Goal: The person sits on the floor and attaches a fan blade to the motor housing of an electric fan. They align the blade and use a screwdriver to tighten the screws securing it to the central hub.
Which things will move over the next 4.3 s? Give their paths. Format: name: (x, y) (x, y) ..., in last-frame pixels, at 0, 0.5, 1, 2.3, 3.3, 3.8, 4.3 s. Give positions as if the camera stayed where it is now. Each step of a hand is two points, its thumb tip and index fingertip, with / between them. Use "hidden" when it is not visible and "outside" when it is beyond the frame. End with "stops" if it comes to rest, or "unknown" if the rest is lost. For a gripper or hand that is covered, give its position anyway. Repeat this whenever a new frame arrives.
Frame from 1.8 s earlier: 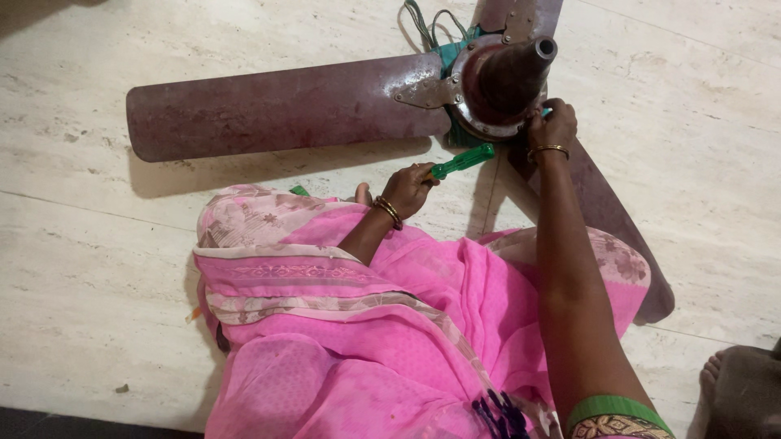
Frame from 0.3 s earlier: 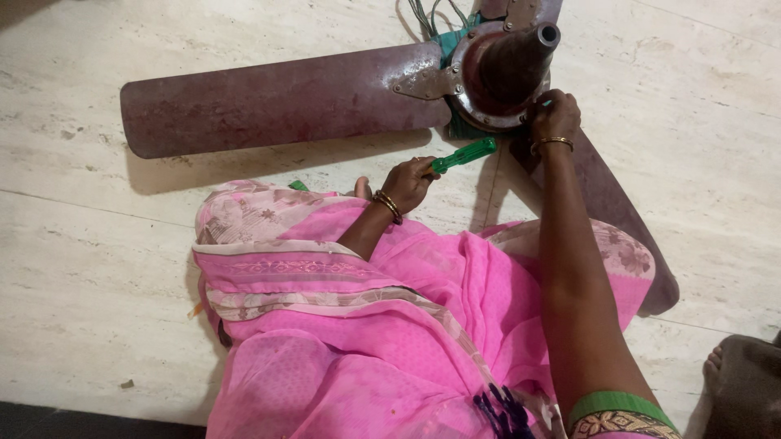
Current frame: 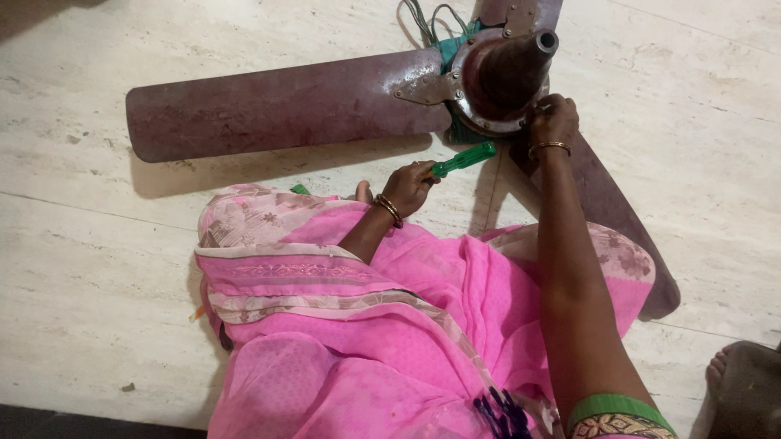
green-handled screwdriver: (454, 163) (450, 179) (614, 144) (591, 112) (597, 86) stops
right hand: (540, 108)/(542, 104) (460, 189)/(464, 161) (628, 146)/(654, 143) (608, 109)/(627, 103) (618, 77)/(632, 65) (625, 72)/(638, 66) (617, 84)/(631, 76)

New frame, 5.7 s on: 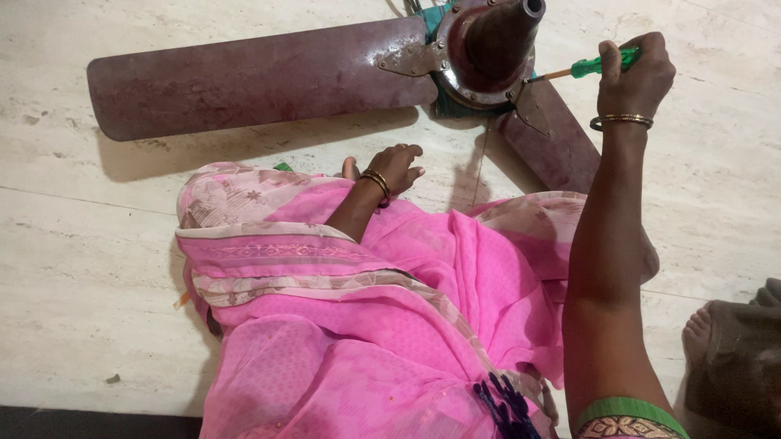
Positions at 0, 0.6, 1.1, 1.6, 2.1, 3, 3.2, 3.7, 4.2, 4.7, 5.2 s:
green-handled screwdriver: (587, 67) (581, 63) (573, 58) (569, 57) (571, 59) (588, 61) stops
right hand: (604, 47)/(627, 51) (605, 47)/(623, 45) (589, 42)/(612, 40) (586, 45)/(601, 41) (595, 48)/(602, 46) (609, 46)/(622, 48) stops

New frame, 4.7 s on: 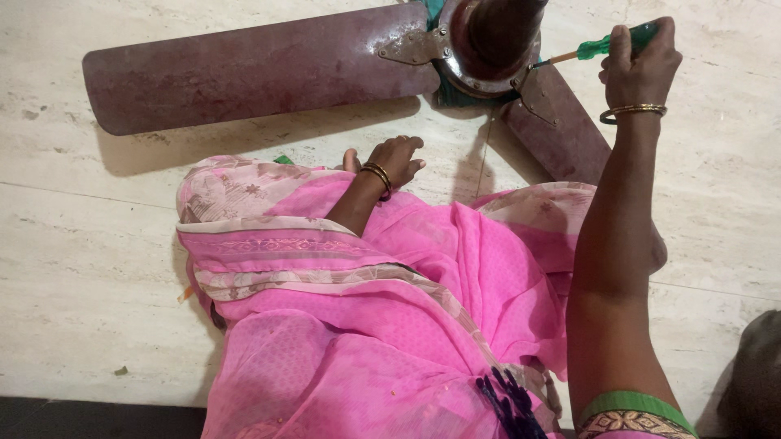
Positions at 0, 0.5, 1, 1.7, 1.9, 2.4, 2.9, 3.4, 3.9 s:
green-handled screwdriver: (596, 48) (597, 46) (597, 44) (594, 46) (590, 46) (544, 103) (423, 138) stops
left hand: (422, 163)/(419, 146) (423, 163)/(419, 145) (422, 164)/(418, 148) (421, 165)/(418, 148) (422, 165)/(418, 148) (426, 159)/(425, 131) (433, 153)/(425, 153) stops
right hand: (621, 30)/(635, 34) (621, 25)/(634, 36) (623, 25)/(633, 36) (620, 25)/(631, 33) (613, 33)/(626, 31) (567, 103)/(575, 92) (503, 98)/(509, 94) (528, 71)/(537, 72) (526, 70)/(537, 68)

